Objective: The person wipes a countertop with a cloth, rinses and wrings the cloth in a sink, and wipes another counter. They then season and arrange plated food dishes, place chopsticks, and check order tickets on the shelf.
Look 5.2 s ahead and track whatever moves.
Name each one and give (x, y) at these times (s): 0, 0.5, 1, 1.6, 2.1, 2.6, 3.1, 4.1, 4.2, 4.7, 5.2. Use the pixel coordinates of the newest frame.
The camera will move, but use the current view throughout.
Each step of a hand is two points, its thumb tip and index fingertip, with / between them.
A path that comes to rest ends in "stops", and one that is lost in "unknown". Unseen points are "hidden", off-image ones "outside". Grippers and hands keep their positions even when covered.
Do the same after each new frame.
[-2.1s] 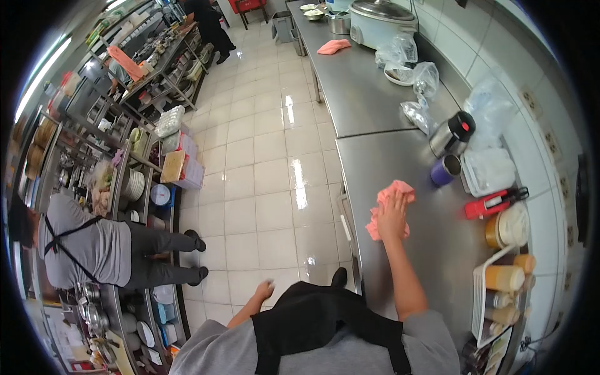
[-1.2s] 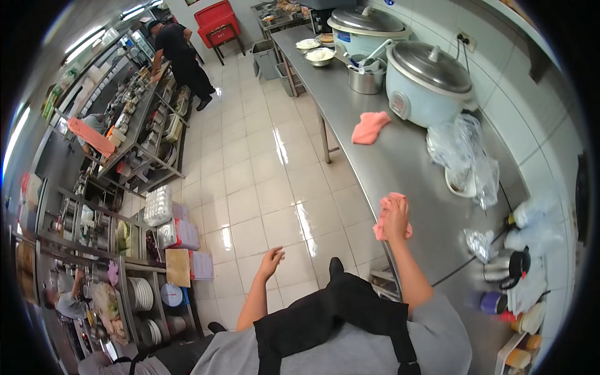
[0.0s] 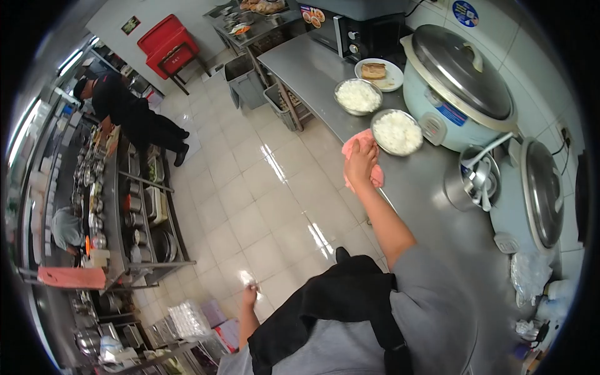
pink cloth: (365, 166) (315, 115) (233, 116) (236, 102) (219, 80) (195, 50) (197, 26) (234, 3) (235, 2) (236, 1) (225, 11)
pink cloth: (358, 145) (308, 99) (229, 116) hidden hidden (193, 48) (194, 24) outside outside outside outside
left hand: (255, 283)/(254, 284) (221, 260)/(222, 261) (187, 157)/(189, 160) (175, 139)/(176, 144) (174, 108)/(175, 111) (174, 88)/(174, 91) (183, 50)/(185, 51) (221, 2)/(224, 1) outside outside outside
right hand: (353, 152)/(358, 141) (309, 106)/(310, 96) (231, 115)/(226, 112) (233, 101)/(232, 102) (214, 79)/(216, 81) (193, 48)/(197, 48) (196, 23)/(198, 24) outside outside outside (229, 7)/(232, 8)

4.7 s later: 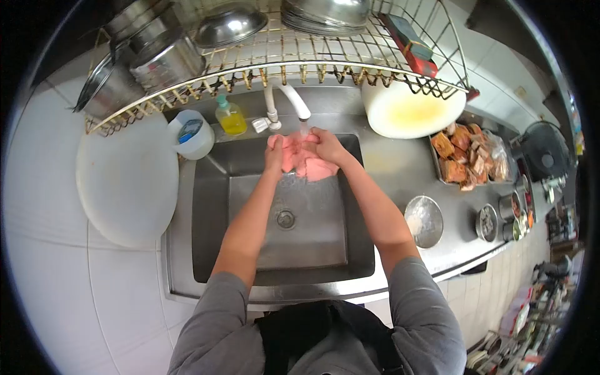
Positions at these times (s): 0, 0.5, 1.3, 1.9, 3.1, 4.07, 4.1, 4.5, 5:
pink cloth: (315, 159) (343, 226) (284, 144) (310, 155) (301, 160) (305, 162) (306, 162) (296, 157) (301, 166)
pink cloth: (286, 150) (398, 175) (411, 177) stops
left hand: (281, 138)/(284, 138) (395, 172)/(394, 160) (280, 136)/(281, 135) (269, 123)/(271, 125) (295, 138)/(304, 142) (286, 149)/(288, 143) (286, 147)/(290, 142) (278, 131)/(292, 132) (295, 139)/(300, 143)
right hand: (304, 143)/(306, 136) (331, 201)/(330, 196) (307, 137)/(307, 133) (326, 150)/(325, 148) (295, 137)/(300, 142) (321, 154)/(320, 144) (324, 156)/(323, 146) (297, 130)/(293, 127) (303, 132)/(305, 137)

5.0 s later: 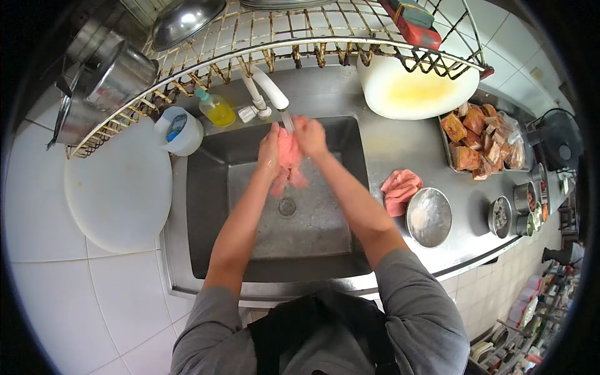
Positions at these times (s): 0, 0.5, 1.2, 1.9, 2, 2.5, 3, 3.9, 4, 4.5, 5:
pink cloth: (289, 157) (282, 132) (283, 129) (293, 132) (287, 132) (288, 129) (293, 134) (296, 126) (293, 125) (283, 132) (292, 122)
left hand: (280, 129)/(288, 132) (275, 112)/(285, 107) (291, 146)/(280, 131) (289, 141)/(296, 131) (280, 125)/(296, 124) (259, 110)/(275, 112) (282, 123)/(286, 115) (295, 124)/(290, 126) (291, 126)/(286, 124) (295, 132)/(289, 133) (286, 124)/(283, 119)
right hand: (288, 121)/(292, 125) (283, 130)/(292, 104) (272, 139)/(278, 136) (295, 113)/(294, 110) (279, 131)/(281, 121) (302, 115)/(300, 119) (299, 103)/(299, 105) (301, 125)/(300, 118) (295, 130)/(296, 123) (304, 131)/(288, 116) (293, 128)/(297, 120)

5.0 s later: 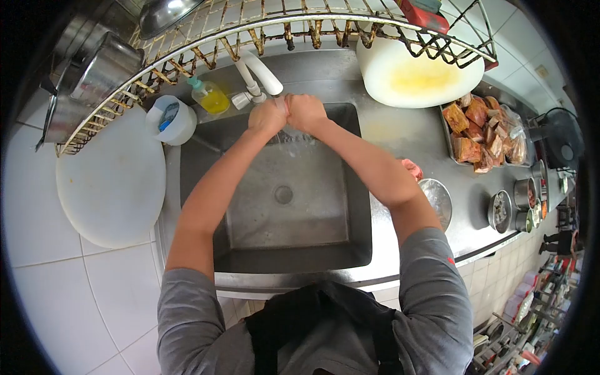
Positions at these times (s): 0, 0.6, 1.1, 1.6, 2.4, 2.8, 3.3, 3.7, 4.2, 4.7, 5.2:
pink cloth: (286, 109) (361, 217) (411, 243) stops
pink cloth: (412, 169) (412, 169) (412, 169) (302, 151) (292, 131) (279, 129) (273, 129) (286, 112) (285, 123) (285, 134) (292, 145)
small steel bowl with white residue: (435, 202) (435, 202) (446, 198) stops
left hand: (282, 110)/(278, 106) (299, 124)/(296, 118) (296, 125)/(292, 124) (300, 131)/(300, 122) (279, 115)/(278, 103) (264, 119)/(289, 118) (276, 100)/(293, 104) (280, 94)/(288, 100) (277, 109)/(277, 100) (275, 117)/(271, 110) (295, 135)/(268, 103)
right hand: (288, 115)/(293, 107) (367, 227)/(346, 217) (403, 240)/(413, 215) (311, 121)/(308, 118) (302, 121)/(300, 114) (278, 121)/(278, 112) (269, 131)/(279, 109) (289, 97)/(289, 102) (302, 117)/(306, 106) (294, 118)/(294, 113) (289, 114)/(290, 117)

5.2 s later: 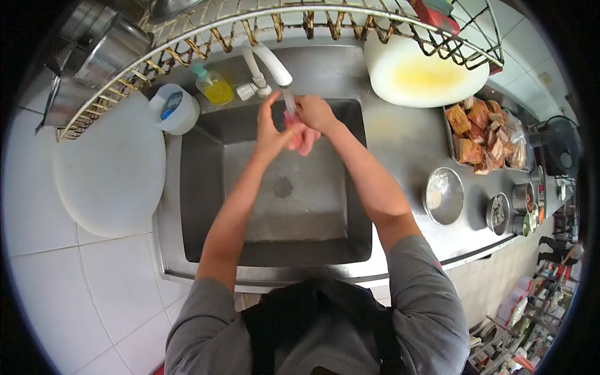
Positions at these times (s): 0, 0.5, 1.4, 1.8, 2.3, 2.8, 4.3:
pink cloth: (302, 135) (294, 108) (292, 104) (297, 115) (287, 119) (285, 120) (310, 158)
left hand: (301, 127)/(276, 94) (296, 110)/(288, 98) (281, 93)/(282, 93) (291, 98)/(284, 94) (243, 88)/(240, 85) (238, 86)/(242, 89) (320, 155)/(318, 155)
right hand: (296, 106)/(296, 109) (315, 83)/(303, 87) (280, 97)/(288, 100) (306, 97)/(292, 101) (303, 98)/(282, 105) (301, 103)/(283, 105) (321, 139)/(318, 130)

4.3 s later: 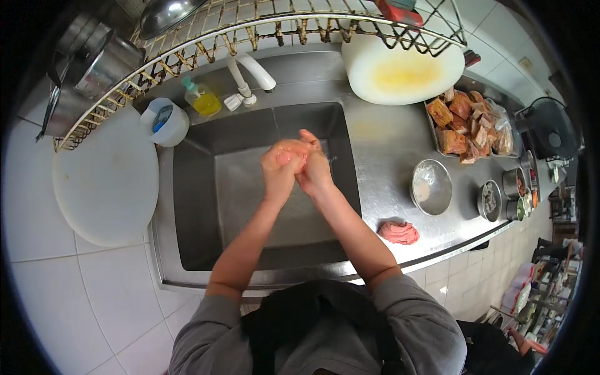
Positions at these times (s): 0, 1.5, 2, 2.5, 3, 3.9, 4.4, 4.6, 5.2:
pink cloth: (398, 232) (413, 238) (473, 284) (495, 274) (521, 284) (545, 259) (555, 238) (558, 234) (559, 214)
pink cloth: (293, 158) (435, 288) (474, 306) (496, 294) (512, 306) (540, 276) (548, 246) (550, 240) (555, 229)
left hand: (302, 154)/(300, 154) (403, 244)/(417, 234) (473, 287)/(474, 279) (499, 270)/(498, 267) (522, 281)/(523, 280) (545, 258)/(543, 259) (555, 246)/(553, 244) (558, 243)/(556, 239) (560, 213)/(559, 210)
right hand: (304, 140)/(301, 132) (451, 285)/(449, 278) (485, 300)/(484, 295) (504, 291)/(504, 287) (515, 303)/(517, 302) (540, 279)/(539, 278) (551, 241)/(549, 238) (553, 237)/(550, 233) (558, 229)/(555, 225)

